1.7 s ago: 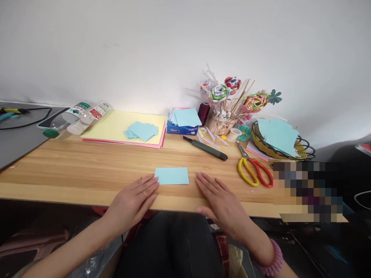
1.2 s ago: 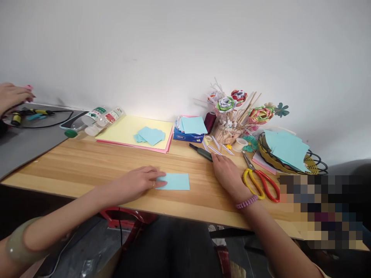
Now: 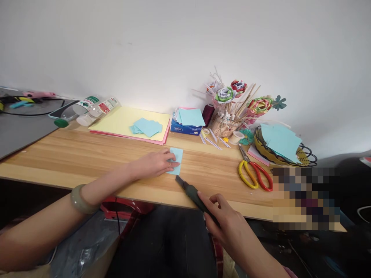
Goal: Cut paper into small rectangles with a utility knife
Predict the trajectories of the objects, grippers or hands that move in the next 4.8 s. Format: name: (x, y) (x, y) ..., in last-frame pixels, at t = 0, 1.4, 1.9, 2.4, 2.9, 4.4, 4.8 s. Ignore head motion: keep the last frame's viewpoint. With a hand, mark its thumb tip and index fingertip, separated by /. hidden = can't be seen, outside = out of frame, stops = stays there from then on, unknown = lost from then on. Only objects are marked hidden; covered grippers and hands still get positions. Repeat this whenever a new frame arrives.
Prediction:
dark green utility knife: (197, 199) (200, 191) (199, 189) (199, 187) (198, 183) (193, 165) (203, 152)
left hand: (173, 169)/(178, 165) (176, 169)/(181, 158) (176, 172)/(184, 165) (177, 172)/(180, 157) (176, 172)/(180, 157) (178, 172)/(176, 152) (173, 160)/(176, 150)
right hand: (209, 212)/(198, 193) (209, 204)/(202, 186) (208, 201)/(202, 185) (208, 198)/(202, 184) (204, 193)/(200, 178) (197, 172)/(193, 159) (208, 160)/(206, 150)

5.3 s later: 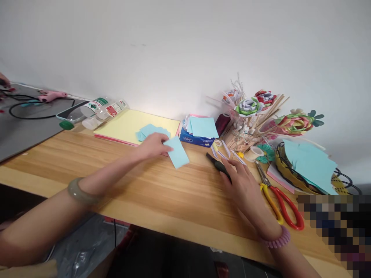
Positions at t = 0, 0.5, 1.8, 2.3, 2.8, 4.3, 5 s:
dark green utility knife: (220, 167) (231, 178) stops
light blue paper sheet: (177, 152) (155, 130) stops
light blue paper sheet: (203, 127) (202, 128) (199, 203) (201, 208) (201, 206) (199, 207) (202, 205)
left hand: (170, 149)/(167, 149) (139, 121)/(137, 116) (184, 207)/(184, 210) (184, 202)/(182, 197) (182, 207)/(185, 208) (176, 209)/(183, 207) (188, 202)/(198, 206)
right hand: (223, 172)/(222, 158) (202, 143)/(203, 137) (215, 224)/(208, 214) (215, 211)/(220, 202) (217, 216)/(213, 211) stops

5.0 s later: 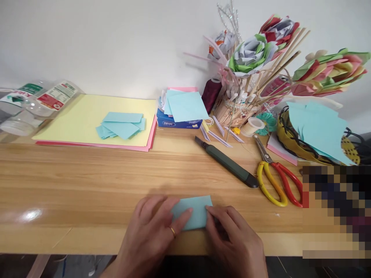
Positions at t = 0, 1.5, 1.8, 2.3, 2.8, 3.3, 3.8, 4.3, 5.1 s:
dark green utility knife: (227, 163) (227, 163) (227, 163) (227, 163) (220, 159) (221, 165) (205, 242) (201, 237) (202, 238)
light blue paper sheet: (191, 212) (190, 216) (189, 214) (188, 219) (164, 206) (169, 180) stops
left hand: (172, 213)/(188, 211) (156, 251)/(173, 233) (140, 236)/(166, 229) (143, 244)/(165, 230) (143, 214)/(163, 203) (161, 201)/(165, 187) (164, 202)/(169, 186) (165, 201)/(170, 185) (170, 189)/(183, 179)
right hand: (211, 214)/(205, 211) (209, 252)/(196, 227) (225, 254)/(213, 228) outside/(193, 241) (229, 185)/(234, 163) (231, 193)/(230, 169) outside/(212, 249) outside/(208, 244) outside/(207, 241)

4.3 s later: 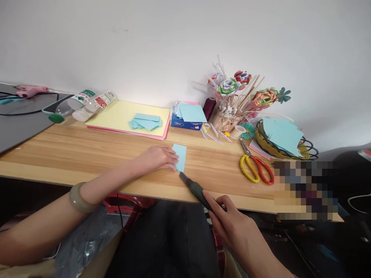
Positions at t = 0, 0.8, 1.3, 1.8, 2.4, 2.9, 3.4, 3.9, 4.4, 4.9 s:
dark green utility knife: (200, 194) (201, 193) (200, 191) (202, 186) (201, 174) (199, 165) (200, 154) (211, 145) (219, 150) (219, 150)
light blue paper sheet: (179, 158) (179, 159) (179, 159) (179, 160) (180, 160) (180, 160) (180, 161) (185, 162) (164, 126) (149, 121)
left hand: (176, 171)/(179, 164) (179, 165)/(188, 161) (179, 166)/(187, 161) (179, 167)/(187, 156) (179, 167)/(184, 151) (180, 167)/(184, 148) (180, 166)/(184, 146) (176, 151)/(175, 147) (156, 121)/(153, 117) (171, 130)/(175, 119)
right hand: (214, 211)/(205, 192) (214, 210)/(204, 191) (213, 208)/(205, 189) (214, 199)/(205, 182) (210, 187)/(204, 172) (206, 177)/(202, 163) (208, 164)/(205, 151) (216, 151)/(215, 140) (202, 129)/(199, 122) (197, 127)/(193, 125)

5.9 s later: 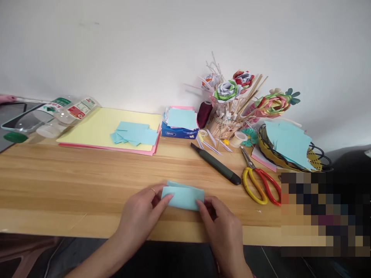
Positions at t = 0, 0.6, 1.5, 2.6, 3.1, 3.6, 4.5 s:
left hand: (169, 193)/(167, 190) (166, 200)/(166, 199) (166, 199)/(169, 195) (162, 204)/(170, 198) (160, 206)/(168, 199) (165, 197)/(170, 192) (178, 241)/(178, 208)
right hand: (199, 199)/(200, 204) (206, 199)/(205, 201) (205, 198)/(202, 202) (206, 196)/(203, 202) (206, 196)/(202, 203) (205, 202)/(198, 191) (208, 203)/(198, 189)

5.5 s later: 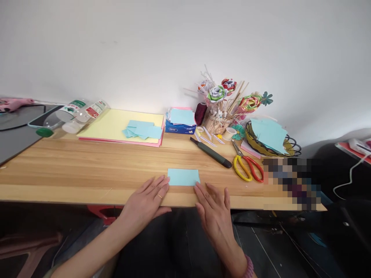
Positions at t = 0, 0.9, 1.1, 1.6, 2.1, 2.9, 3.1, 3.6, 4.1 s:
dark green utility knife: (212, 153) (212, 153) (209, 151) (210, 156) (204, 197) (192, 199) (192, 199) (193, 199) (196, 196)
light blue paper sheet: (184, 178) (179, 174) (179, 174) (174, 164) stops
left hand: (172, 206)/(169, 186) (166, 191)/(169, 184) (173, 171)/(183, 172) (175, 180)/(177, 159) (169, 177)/(179, 163) (171, 175)/(178, 164) (171, 174)/(179, 164) (174, 170)/(178, 165) (178, 174)/(182, 159)
right hand: (198, 201)/(194, 187) (209, 193)/(213, 178) (216, 165)/(218, 155) (215, 165)/(216, 158) (218, 215)/(205, 194) (204, 215)/(192, 195) (203, 216)/(192, 196) (204, 215)/(193, 194) (204, 211)/(196, 190)

